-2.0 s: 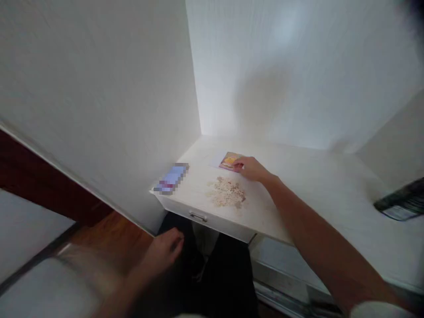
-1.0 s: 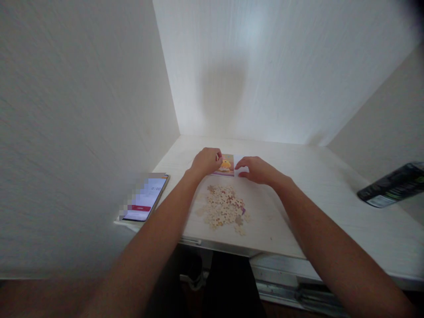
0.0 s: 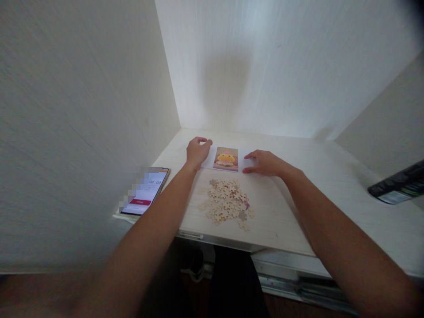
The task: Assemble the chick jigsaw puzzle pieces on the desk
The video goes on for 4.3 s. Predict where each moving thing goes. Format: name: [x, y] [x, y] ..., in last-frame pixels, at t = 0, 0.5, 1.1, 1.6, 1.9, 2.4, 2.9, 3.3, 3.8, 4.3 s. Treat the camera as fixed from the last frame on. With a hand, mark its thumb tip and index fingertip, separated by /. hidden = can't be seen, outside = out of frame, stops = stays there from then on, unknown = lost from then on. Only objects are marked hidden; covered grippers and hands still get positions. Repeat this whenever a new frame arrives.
chick reference picture sheet: [226, 159] [226, 159] [228, 157] [228, 157] [230, 157] stops
left hand: [210, 141]/[207, 142] [216, 145]/[211, 142] [216, 143]/[211, 143] [222, 148]/[221, 145] [222, 153]/[220, 148] [218, 150]/[216, 146] [218, 151]/[215, 149] [219, 156]/[218, 151] stops
right hand: [243, 171]/[245, 159] [244, 171]/[245, 159] [244, 171]/[245, 160] [243, 171]/[244, 160] [244, 166]/[247, 152] [253, 153]/[254, 147] [252, 154]/[251, 147] [252, 156]/[251, 149] [252, 156]/[251, 150] [255, 155]/[255, 150]

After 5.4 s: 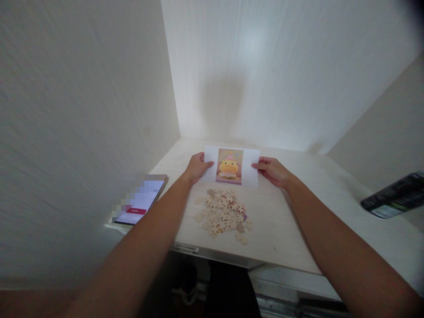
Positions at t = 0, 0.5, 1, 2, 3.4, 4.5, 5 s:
left hand: [215, 163]/[213, 157] [214, 163]/[212, 157] [214, 162]/[212, 157] [209, 164]/[205, 149] [218, 189]/[224, 186] [223, 193]/[225, 193] [225, 189]/[221, 194]
right hand: [251, 166]/[252, 163] [251, 166]/[251, 163] [251, 166]/[251, 164] [249, 166]/[249, 165] [235, 191]/[229, 188] [237, 200]/[233, 197] [241, 195]/[240, 197]

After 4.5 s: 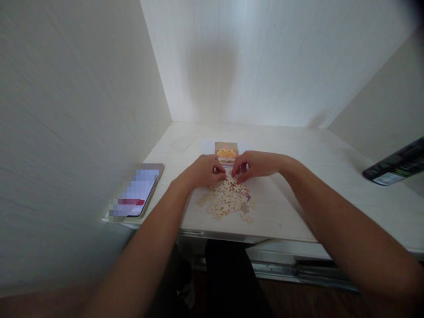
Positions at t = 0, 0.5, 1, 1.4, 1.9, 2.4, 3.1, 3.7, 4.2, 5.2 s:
left hand: [224, 176]/[225, 177] [225, 172]/[221, 177] [222, 171]/[223, 171] [230, 183]/[229, 181] [223, 174]/[218, 175] [227, 182]/[227, 180] [227, 179]/[226, 182] [225, 177]/[226, 175] [206, 172]/[213, 170] [201, 185]/[205, 178]
right hand: [239, 182]/[234, 179] [243, 177]/[241, 178] [246, 176]/[245, 175] [241, 179]/[238, 178] [246, 174]/[248, 176] [241, 184]/[238, 183] [247, 181]/[243, 181] [235, 178]/[231, 177] [226, 180]/[222, 176] [221, 173]/[216, 175]

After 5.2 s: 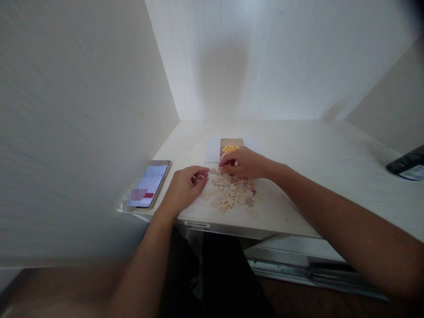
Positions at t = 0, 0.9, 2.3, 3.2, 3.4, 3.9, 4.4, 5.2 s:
left hand: [206, 179]/[210, 173] [215, 184]/[221, 181] [216, 187]/[220, 188] [211, 183]/[215, 182] [214, 186]/[217, 182] [218, 188]/[221, 185] [218, 190]/[221, 182] [217, 183]/[220, 178]
right hand: [226, 169]/[221, 171] [227, 185]/[223, 184] [230, 179]/[224, 181] [224, 181]/[221, 180] [225, 179]/[222, 183] [229, 187]/[226, 184] [228, 183]/[226, 183] [230, 185]/[232, 190]

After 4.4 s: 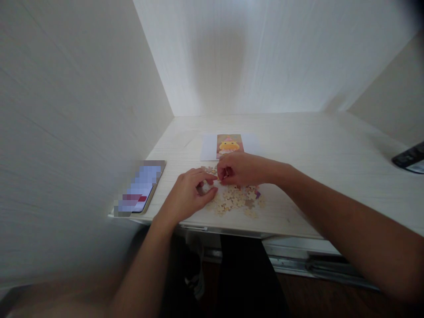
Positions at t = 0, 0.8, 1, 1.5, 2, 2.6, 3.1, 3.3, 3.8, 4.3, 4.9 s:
left hand: [215, 190]/[218, 182] [213, 183]/[217, 178] [212, 183]/[216, 177] [210, 178]/[212, 175] [260, 301]/[258, 295] [251, 276]/[253, 268] [250, 281]/[251, 274] [252, 279]/[253, 272] [249, 268]/[251, 264] [250, 272]/[250, 266] [223, 251]/[228, 249]
right hand: [225, 182]/[223, 182] [227, 185]/[230, 189] [227, 181]/[226, 185] [229, 199]/[227, 195] [223, 189]/[226, 187] [199, 179]/[205, 176] [203, 204]/[204, 195] [207, 199]/[204, 198] [219, 186]/[218, 186] [228, 208]/[227, 201] [220, 199]/[223, 195]

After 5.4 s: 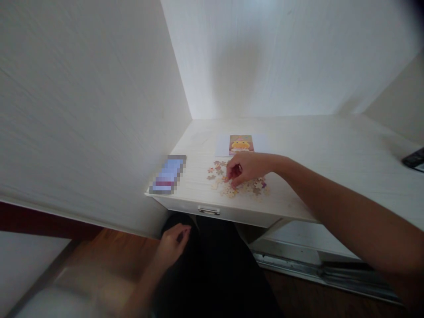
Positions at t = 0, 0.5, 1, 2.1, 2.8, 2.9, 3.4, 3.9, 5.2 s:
left hand: [189, 232]/[193, 231] [191, 232]/[193, 234] [180, 237]/[180, 239] [192, 222]/[191, 225] [191, 220]/[191, 224] [192, 221]/[191, 224] [189, 218]/[189, 221] stops
right hand: [232, 187]/[231, 181] [249, 192]/[243, 184] [237, 187]/[238, 183] [259, 198]/[253, 194] [255, 199]/[253, 193] [255, 197]/[251, 191] [264, 187]/[257, 181] [262, 185]/[259, 184] [268, 171]/[266, 171]

